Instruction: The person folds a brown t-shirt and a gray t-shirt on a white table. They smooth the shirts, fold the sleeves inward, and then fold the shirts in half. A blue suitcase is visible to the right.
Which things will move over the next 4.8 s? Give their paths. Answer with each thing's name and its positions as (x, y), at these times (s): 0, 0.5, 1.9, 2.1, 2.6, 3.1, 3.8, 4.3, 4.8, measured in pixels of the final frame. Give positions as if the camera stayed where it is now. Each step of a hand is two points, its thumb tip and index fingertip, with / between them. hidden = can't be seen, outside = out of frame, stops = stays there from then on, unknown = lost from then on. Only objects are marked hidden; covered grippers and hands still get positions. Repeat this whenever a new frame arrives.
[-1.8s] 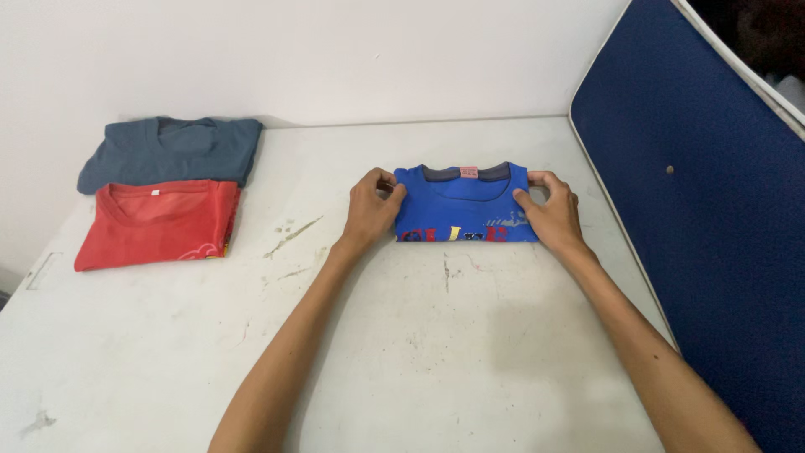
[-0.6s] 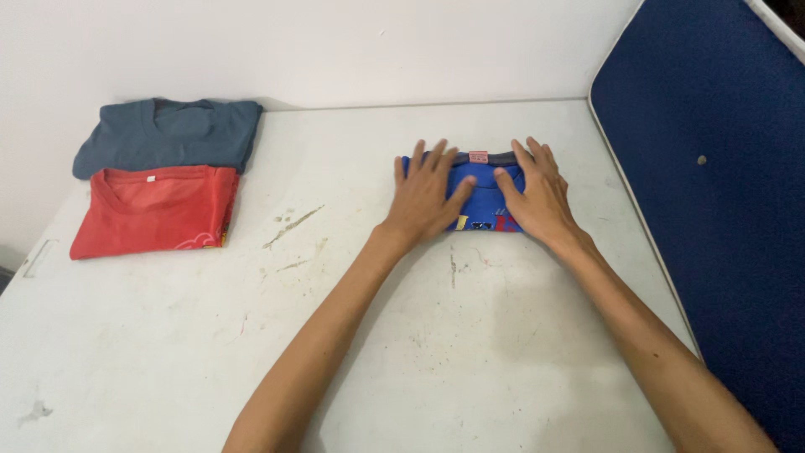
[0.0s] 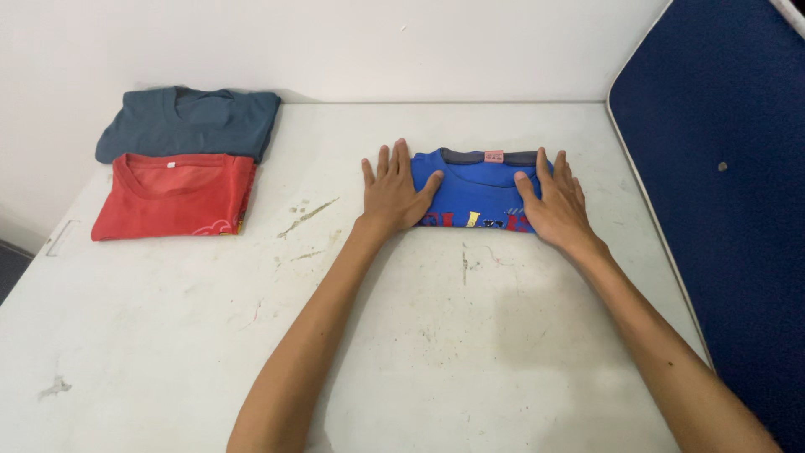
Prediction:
blue printed t-shirt: (477, 191) (497, 191) (456, 207) (418, 209) (273, 200) (132, 177) (96, 170) (104, 181) (119, 186)
left hand: (439, 174)/(402, 140) (445, 190)/(414, 164) (396, 185)/(402, 162) (365, 184)/(371, 162) (234, 168)/(247, 153) (110, 166)/(125, 142) (81, 170)/(92, 147) (75, 188)/(96, 158) (147, 155)/(124, 138)
right hand: (518, 176)/(544, 151) (543, 182)/(559, 167) (513, 189)/(510, 167) (481, 192)/(479, 169) (359, 185)/(351, 163) (246, 166)/(239, 146) (206, 168)/(202, 135) (202, 182)/(203, 149) (185, 185)/(196, 147)

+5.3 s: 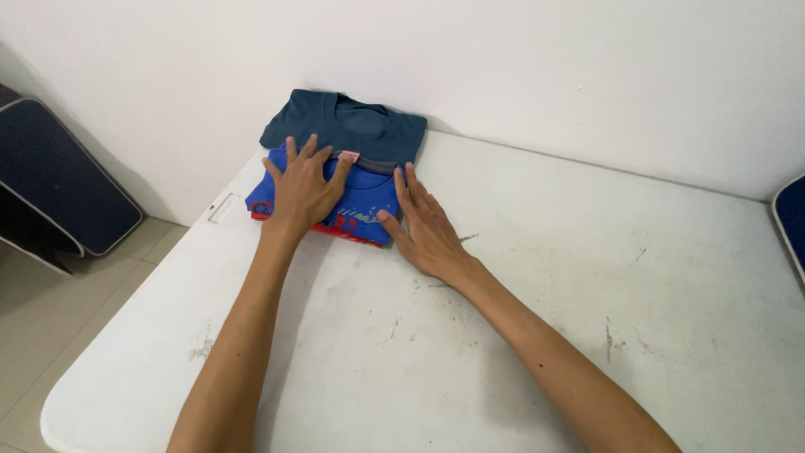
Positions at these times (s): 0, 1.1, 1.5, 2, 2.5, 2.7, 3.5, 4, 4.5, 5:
blue printed t-shirt: (337, 195) (374, 209) stops
left hand: (351, 159)/(330, 149) (588, 264)/(581, 230) (662, 311)/(662, 272) (753, 324)/(758, 306) outside outside outside outside outside outside
right hand: (379, 213)/(399, 167) (652, 269)/(650, 250) (737, 295)/(731, 281) outside outside outside outside outside outside outside

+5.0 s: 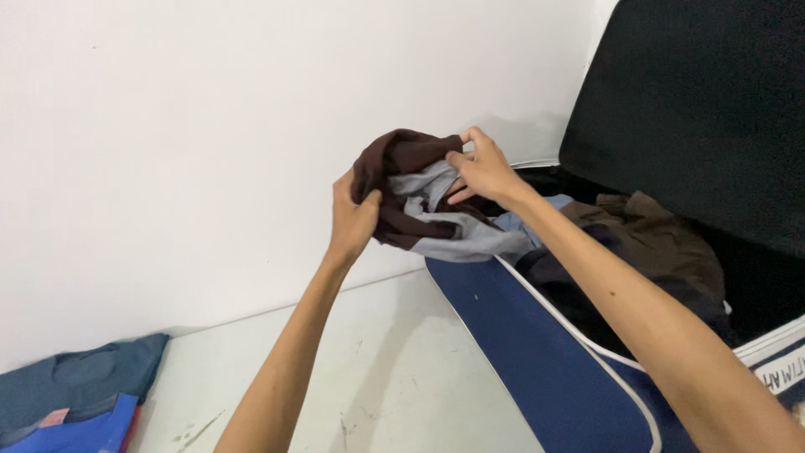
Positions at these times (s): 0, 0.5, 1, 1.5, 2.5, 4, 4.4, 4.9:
brown t-shirt with gray sleeves: (425, 195) (311, 284) (318, 326) (303, 331) (322, 346) (353, 344) (358, 329) (341, 325)
left hand: (378, 194)/(379, 164) (233, 262)/(234, 254) (270, 348)/(263, 337) (270, 343)/(266, 338) (275, 371)/(270, 346) (295, 363)/(300, 339) (323, 354)/(294, 340) (256, 340)/(269, 331)
right hand: (448, 155)/(452, 150) (369, 214)/(371, 208) (389, 244)/(382, 242) (328, 349)/(335, 326) (383, 294)/(387, 294) (386, 289)/(376, 289) (405, 264)/(375, 273) (438, 263)/(406, 273)

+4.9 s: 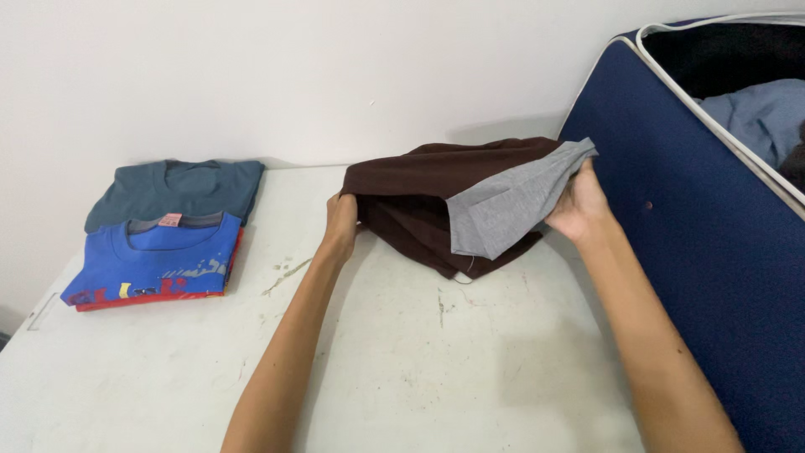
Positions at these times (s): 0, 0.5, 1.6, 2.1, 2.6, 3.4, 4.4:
brown t-shirt with gray sleeves: (453, 201) (436, 232) (446, 256) (429, 255) (430, 263) (431, 261) (433, 274)
left hand: (354, 195)/(365, 189) (351, 196)/(370, 193) (411, 210)/(421, 199) (357, 204)/(343, 177) (339, 224)/(334, 203) (305, 202)/(297, 203) (295, 214)/(284, 186)
right hand: (593, 152)/(539, 156) (569, 150)/(533, 173) (504, 249)/(495, 216) (541, 258)/(518, 228) (533, 194)/(536, 180) (557, 160)/(552, 151) (495, 257)/(497, 219)

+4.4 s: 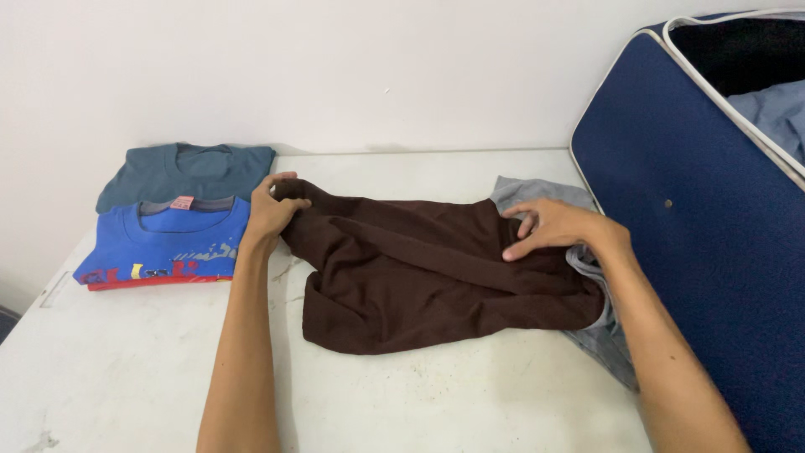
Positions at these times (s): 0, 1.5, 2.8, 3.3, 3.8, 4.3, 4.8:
brown t-shirt with gray sleeves: (447, 268) (446, 268) (446, 270) (447, 268) (436, 263) (438, 267) (423, 265)
left hand: (307, 204)/(296, 175) (305, 199)/(306, 175) (347, 199)/(351, 190) (325, 198)/(317, 187) (339, 186)/(333, 173) (380, 222)/(349, 189) (353, 211)/(334, 186)
right hand: (511, 253)/(512, 215) (519, 204)/(533, 174) (520, 185)/(510, 176) (526, 168)/(542, 156) (488, 193)/(495, 165) (476, 214)/(484, 185) (474, 225)/(490, 190)

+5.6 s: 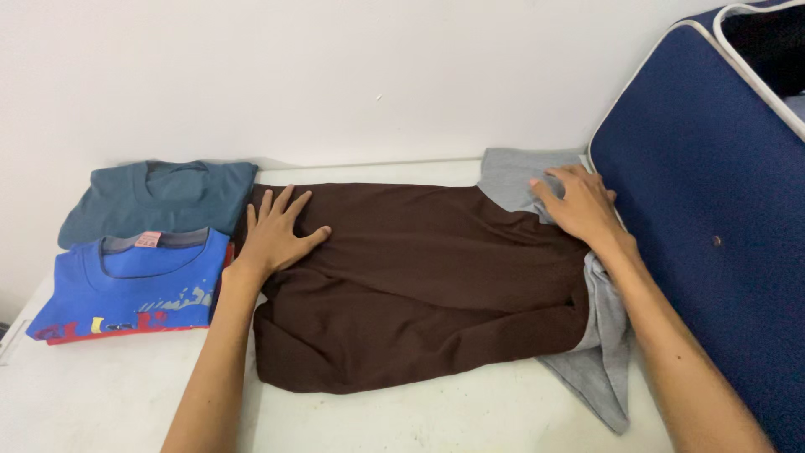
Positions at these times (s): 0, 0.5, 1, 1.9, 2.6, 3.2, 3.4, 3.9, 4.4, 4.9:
left hand: (329, 233)/(304, 193) (456, 201)/(440, 192) (456, 185)/(431, 188) (495, 186)/(476, 185) (379, 200)/(365, 196) (340, 212)/(288, 188) (340, 212)/(289, 188) (340, 213)/(291, 190) (342, 213)/(293, 190) (343, 213)/(302, 188)
right hand: (532, 188)/(550, 173) (547, 191)/(570, 166) (583, 165)/(577, 157) (552, 186)/(562, 166) (567, 206)/(560, 186) (515, 202)/(519, 190) (519, 206)/(521, 197) (505, 198)/(512, 187) (491, 184)/(495, 165) (508, 195)/(515, 175)

